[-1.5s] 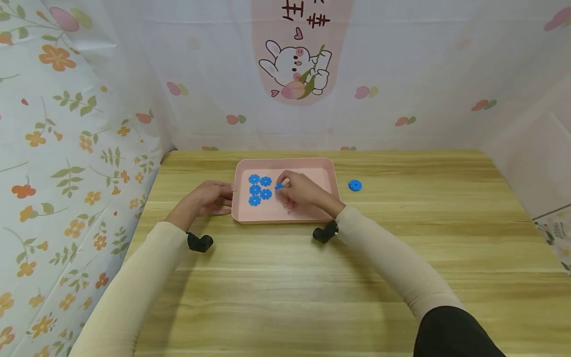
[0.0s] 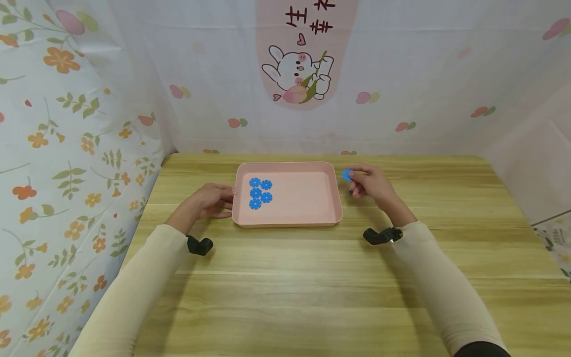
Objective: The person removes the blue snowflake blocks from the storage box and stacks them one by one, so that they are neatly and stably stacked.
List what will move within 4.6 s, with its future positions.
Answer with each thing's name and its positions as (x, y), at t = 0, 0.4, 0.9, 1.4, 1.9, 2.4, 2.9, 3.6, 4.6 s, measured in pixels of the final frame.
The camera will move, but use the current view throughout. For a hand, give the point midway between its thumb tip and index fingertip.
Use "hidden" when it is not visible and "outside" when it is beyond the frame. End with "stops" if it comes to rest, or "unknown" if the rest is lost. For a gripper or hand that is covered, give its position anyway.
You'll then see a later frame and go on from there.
blue snowflake block: (348, 176) (359, 181) (356, 185) stops
right hand: (351, 170) (362, 177) (360, 182) (359, 184) (362, 177) (342, 159) (312, 161) (283, 174) (267, 196)

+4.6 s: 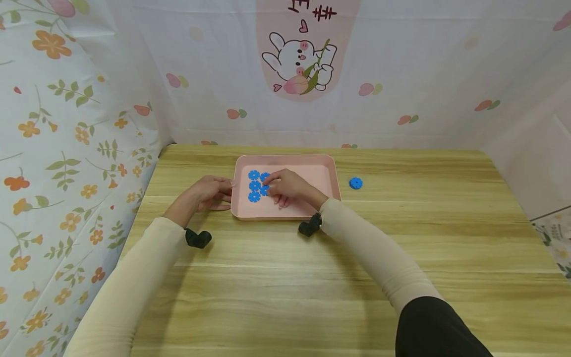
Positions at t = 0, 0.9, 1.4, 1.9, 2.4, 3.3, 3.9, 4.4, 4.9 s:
blue snowflake block: (266, 190) (269, 190) (280, 191) (296, 180) (319, 172) (352, 176) (357, 181) stops
right hand: (267, 190) (273, 191) (281, 186) (299, 178) (321, 170) (356, 171) (363, 177) stops

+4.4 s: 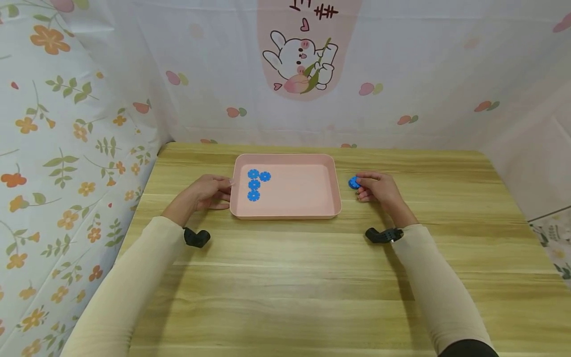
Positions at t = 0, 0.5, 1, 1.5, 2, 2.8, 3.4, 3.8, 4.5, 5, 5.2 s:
right hand: (361, 177) (361, 177) (362, 164) (338, 152) (316, 153) (284, 163) (270, 172) (268, 177) (268, 184) (267, 188) (269, 189)

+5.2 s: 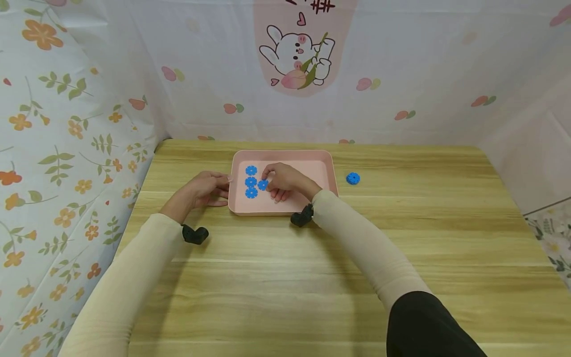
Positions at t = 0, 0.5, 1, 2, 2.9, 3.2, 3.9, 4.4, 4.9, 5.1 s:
blue snowflake block: (263, 184) (267, 185) (276, 181) (315, 171) (345, 167) (351, 170) (354, 176) stops
right hand: (267, 186) (271, 188) (275, 182) (316, 171) (347, 164) (355, 164) (359, 171) stops

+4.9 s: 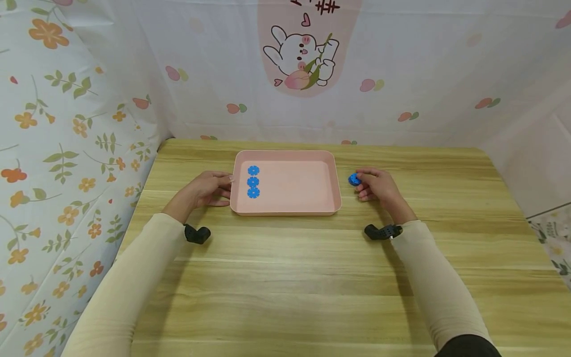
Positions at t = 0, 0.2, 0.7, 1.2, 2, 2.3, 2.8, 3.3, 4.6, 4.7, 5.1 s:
blue snowflake block: (253, 192) (253, 192) (253, 192) (253, 192) (253, 192) (253, 192) (253, 192) (253, 192) (259, 189) (261, 187) (273, 181)
right hand: (361, 173) (363, 169) (351, 155) (322, 149) (287, 159) (275, 168) (262, 182) (258, 189) (261, 194) (262, 193) (272, 184)

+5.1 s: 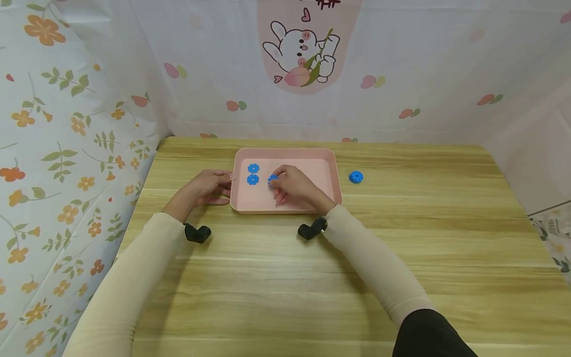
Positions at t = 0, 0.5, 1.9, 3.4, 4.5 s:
blue snowflake block: (273, 179) (289, 175) (354, 165) (356, 175) hidden
right hand: (273, 182) (288, 175) (356, 160) (362, 169) (320, 144)

